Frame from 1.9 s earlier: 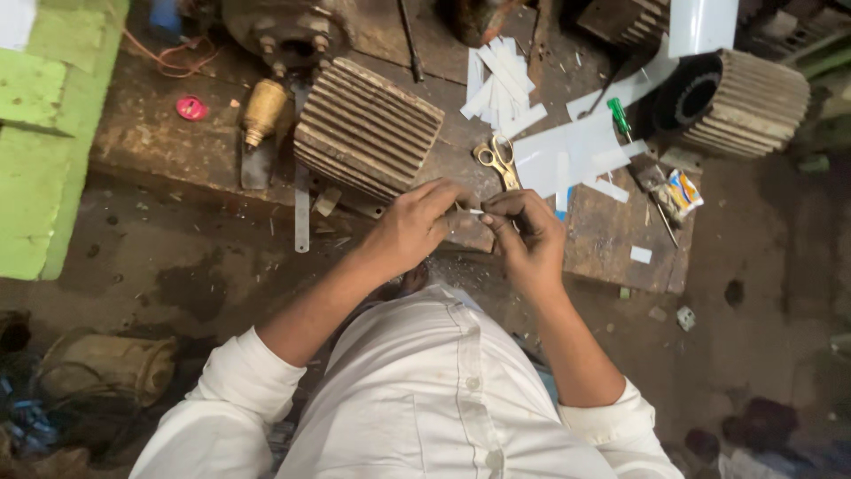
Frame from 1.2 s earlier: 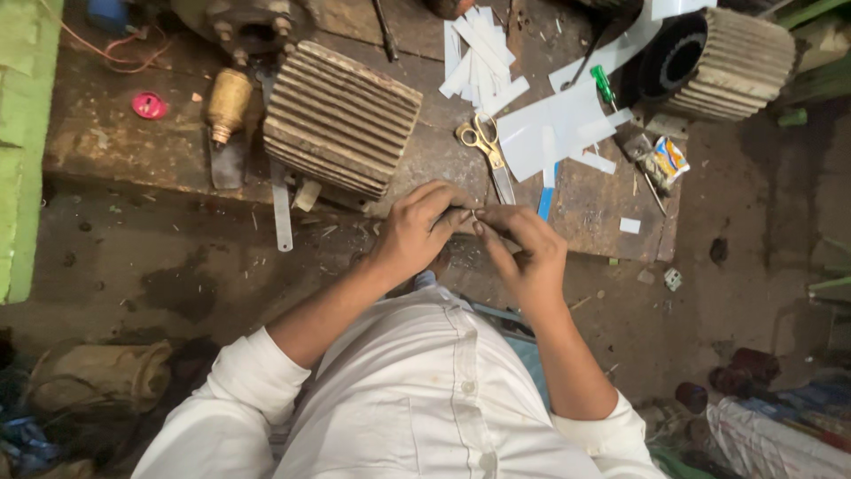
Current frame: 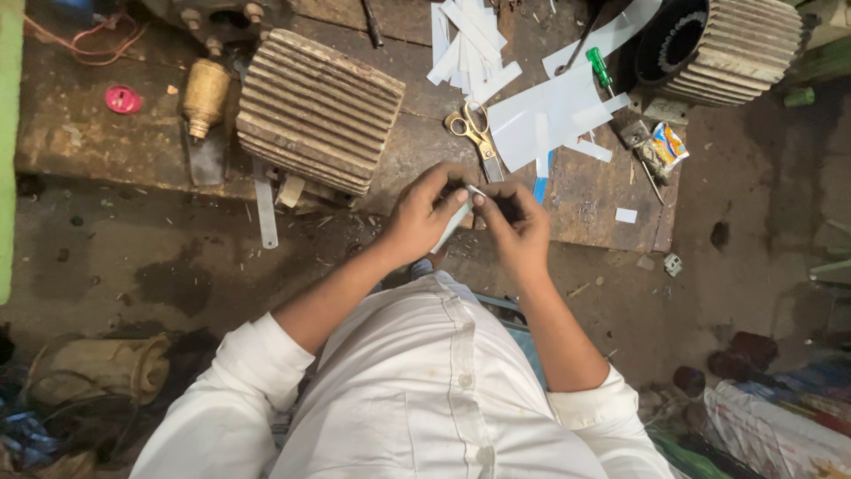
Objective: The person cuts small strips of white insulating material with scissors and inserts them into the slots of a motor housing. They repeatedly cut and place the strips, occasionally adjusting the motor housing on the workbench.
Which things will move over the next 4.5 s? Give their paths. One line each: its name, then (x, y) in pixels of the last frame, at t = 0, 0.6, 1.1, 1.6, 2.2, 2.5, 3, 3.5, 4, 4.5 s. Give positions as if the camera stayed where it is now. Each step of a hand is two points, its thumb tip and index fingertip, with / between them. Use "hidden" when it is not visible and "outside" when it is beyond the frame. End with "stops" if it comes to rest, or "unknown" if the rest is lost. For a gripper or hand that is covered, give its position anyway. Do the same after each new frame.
gold-handled scissors: (481, 141) (481, 141) (477, 165) (471, 170) (499, 163) (527, 159) (506, 159) (474, 161) (484, 168) (488, 144)
white insulating strip: (455, 220) (476, 172) (417, 150) (420, 151) (454, 149) (484, 154) (411, 146) (418, 154) (418, 155) (472, 118)
left hand: (467, 194)/(466, 181) (474, 162)/(471, 151) (441, 186)/(448, 162) (436, 193)/(447, 168) (459, 198)/(471, 191) (478, 179)/(462, 165) (459, 155)/(457, 148) (438, 194)/(449, 166) (440, 190)/(448, 173) (461, 124)/(466, 107)
right hand: (480, 201)/(484, 196) (477, 172)/(485, 166) (464, 155)/(472, 135) (464, 169)/(462, 150) (469, 161)/(467, 169) (483, 160)/(488, 153) (479, 153)/(487, 150) (459, 161)/(460, 141) (467, 160)/(467, 143) (472, 143)/(489, 108)

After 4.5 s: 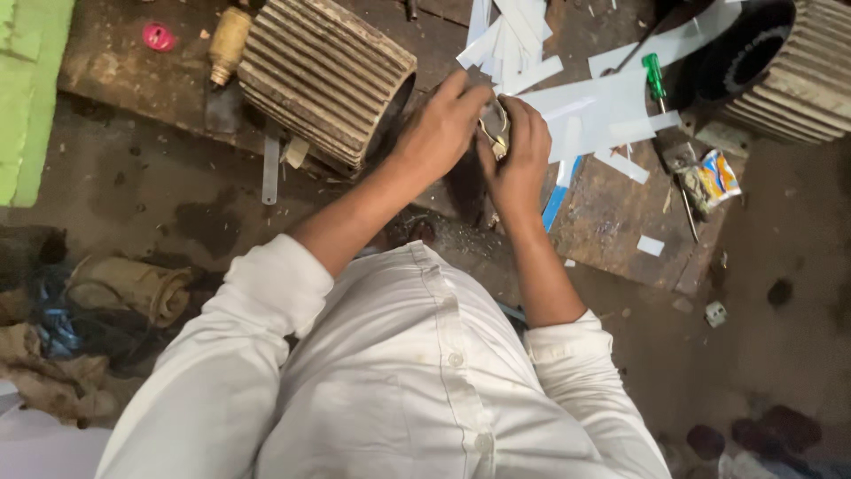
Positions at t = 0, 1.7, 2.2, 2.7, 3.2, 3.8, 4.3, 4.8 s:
white insulating strip: (487, 109) (390, 111) (395, 113) hidden hidden hidden hidden hidden
white insulating strip: hidden hidden hidden hidden hidden (459, 75) (421, 167) (452, 188)
right hand: (484, 136)/(506, 100) (396, 128)/(403, 115) (399, 133)/(401, 116) (396, 132)/(401, 112) (393, 155)/(392, 128) (445, 118)/(446, 98) (432, 220)/(426, 201) (465, 200)/(466, 185)

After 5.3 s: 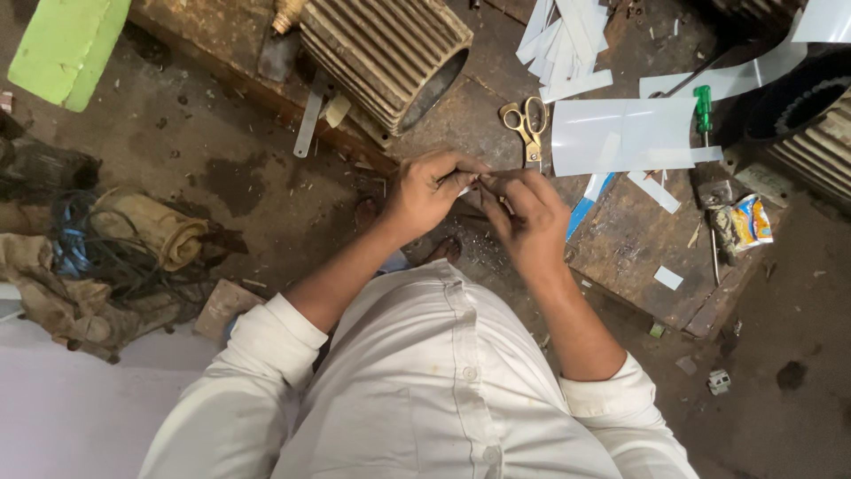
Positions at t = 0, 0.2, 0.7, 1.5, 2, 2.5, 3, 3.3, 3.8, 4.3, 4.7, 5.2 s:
gold-handled scissors: (531, 138) (531, 138) (531, 138) (531, 138) (531, 138) (531, 138) (531, 138) (531, 134) (513, 167) (514, 168) (543, 155) (557, 166)
white insulating strip: (468, 189) (482, 182) (470, 172) (469, 173) (470, 173) (478, 182) (461, 195) (475, 96) (469, 135) (473, 136) (512, 150) (521, 147)
left hand: (468, 175)/(478, 165) (475, 172)/(481, 162) (479, 156)/(483, 148) (464, 190)/(474, 159) (460, 170)/(470, 152) (471, 170)/(475, 160) (477, 174)/(476, 166) (510, 141)/(516, 128) (478, 174)/(491, 155) (477, 179)/(491, 160) (488, 158)/(502, 153) (502, 143)/(500, 127)
right hand: (485, 196)/(491, 181) (493, 191)/(499, 175) (490, 162)/(500, 163) (483, 178)/(489, 173) (485, 186)/(493, 181) (488, 176)/(494, 180) (489, 191)/(496, 185) (512, 146)/(536, 131) (502, 154)/(511, 142) (510, 154)/(509, 135) (524, 142)/(525, 168) (520, 157)/(528, 152)

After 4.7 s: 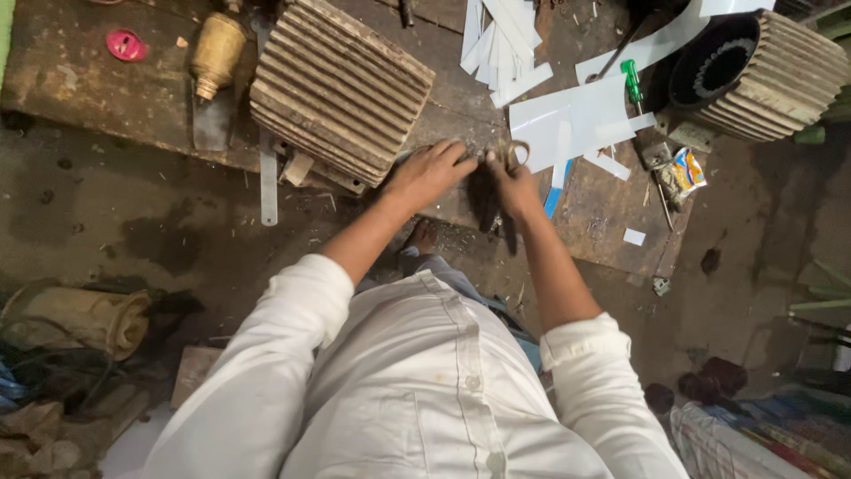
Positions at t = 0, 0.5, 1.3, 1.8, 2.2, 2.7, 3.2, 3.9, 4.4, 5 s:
gold-handled scissors: (509, 160) (543, 183) (480, 167) (481, 169) (497, 136) (489, 122) (495, 142) stops
ribbed motor housing: (342, 92) (342, 92) (342, 92) (342, 92) (342, 92) (342, 92) (342, 92) (363, 96) (365, 96) (354, 94)
white insulating strip: (476, 158) (501, 168) (429, 145) (434, 144) (422, 136) (407, 130) (455, 150) (373, 146) (385, 149) (380, 148)
left hand: (458, 172)/(469, 165) (489, 174)/(480, 156) (451, 185)/(459, 161) (444, 188)/(459, 162) (455, 176)/(467, 165) (460, 158)/(469, 150) (440, 139)/(432, 118) (358, 83)/(333, 39) (356, 83)/(330, 38) (315, 76)/(250, 24)
right hand: (486, 148)/(488, 169) (498, 173)/(503, 167) (471, 167)/(482, 158) (465, 163)/(470, 155) (474, 131)/(494, 123) (488, 150)/(500, 128) (449, 159)/(460, 132) (371, 144)/(368, 136) (385, 159)/(391, 146) (381, 165)/(388, 136)

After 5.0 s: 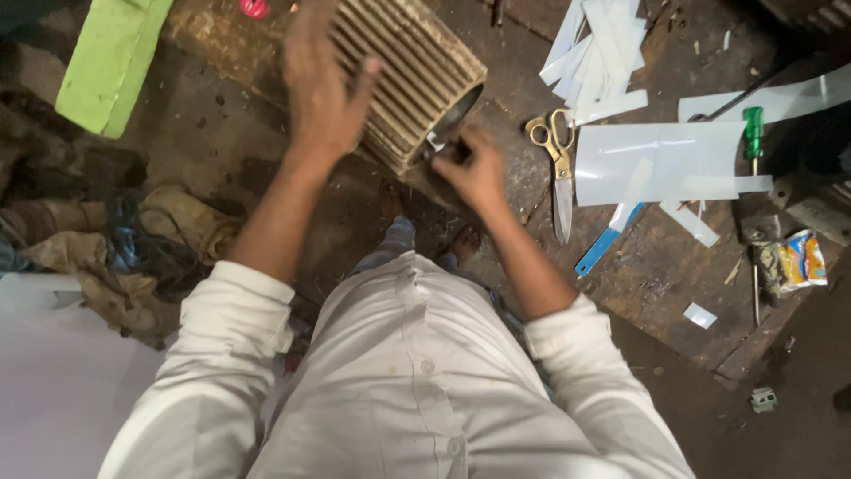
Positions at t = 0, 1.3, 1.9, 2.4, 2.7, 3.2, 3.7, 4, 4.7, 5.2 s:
ribbed motor housing: (403, 77) (402, 82) (386, 69) stops
white insulating strip: hidden hidden hidden (492, 132) (493, 156) (520, 156) (517, 167) (480, 158) (459, 174) (475, 208)
left hand: (374, 55)/outside (333, 58)/(322, 31) (329, 48)/(294, 33) (504, 138)/(506, 111) (492, 151)/(498, 130) (525, 157)/(528, 134) (507, 166)/(510, 148) (475, 172)/(472, 122) (460, 172)/(469, 160) (484, 186)/(487, 168)
right hand: (433, 157)/(446, 131) (442, 146)/(456, 131) (529, 108)/(525, 94) (516, 129)/(516, 125) (491, 171)/(502, 166) (539, 151)/(544, 153) (518, 161)/(527, 163) (511, 182)/(517, 161) (464, 190)/(470, 182) (512, 195)/(521, 189)

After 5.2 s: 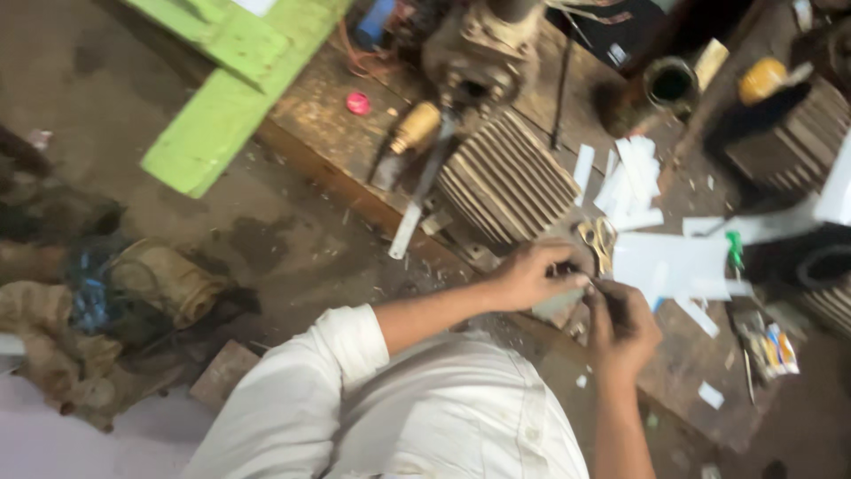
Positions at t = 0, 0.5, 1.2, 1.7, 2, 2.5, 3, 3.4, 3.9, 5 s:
gold-handled scissors: (600, 250) (602, 254) (582, 273) (579, 294) (600, 281) (642, 308) (614, 285) (588, 292) (584, 300) (618, 269)
white insulating strip: (565, 298) (556, 273) (546, 248) (545, 251) (539, 240) (612, 282) (539, 246) (543, 251) (541, 251) (531, 245)
left hand: (584, 282)/(581, 267) (574, 267)/(579, 261) (544, 283)/(559, 265) (543, 284)/(550, 277) (555, 273)/(566, 272) (610, 285)/(605, 268) (577, 276)/(577, 267) (544, 289)/(564, 273) (546, 291)/(556, 282) (533, 194)/(532, 175)
right hand: (597, 290)/(603, 286) (588, 266)/(617, 249) (572, 268)/(582, 261) (578, 278)/(581, 266) (586, 269)/(592, 278) (605, 286)/(612, 283) (599, 274)/(612, 273) (588, 277)/(592, 264) (583, 282)/(586, 263) (526, 249)/(534, 236)

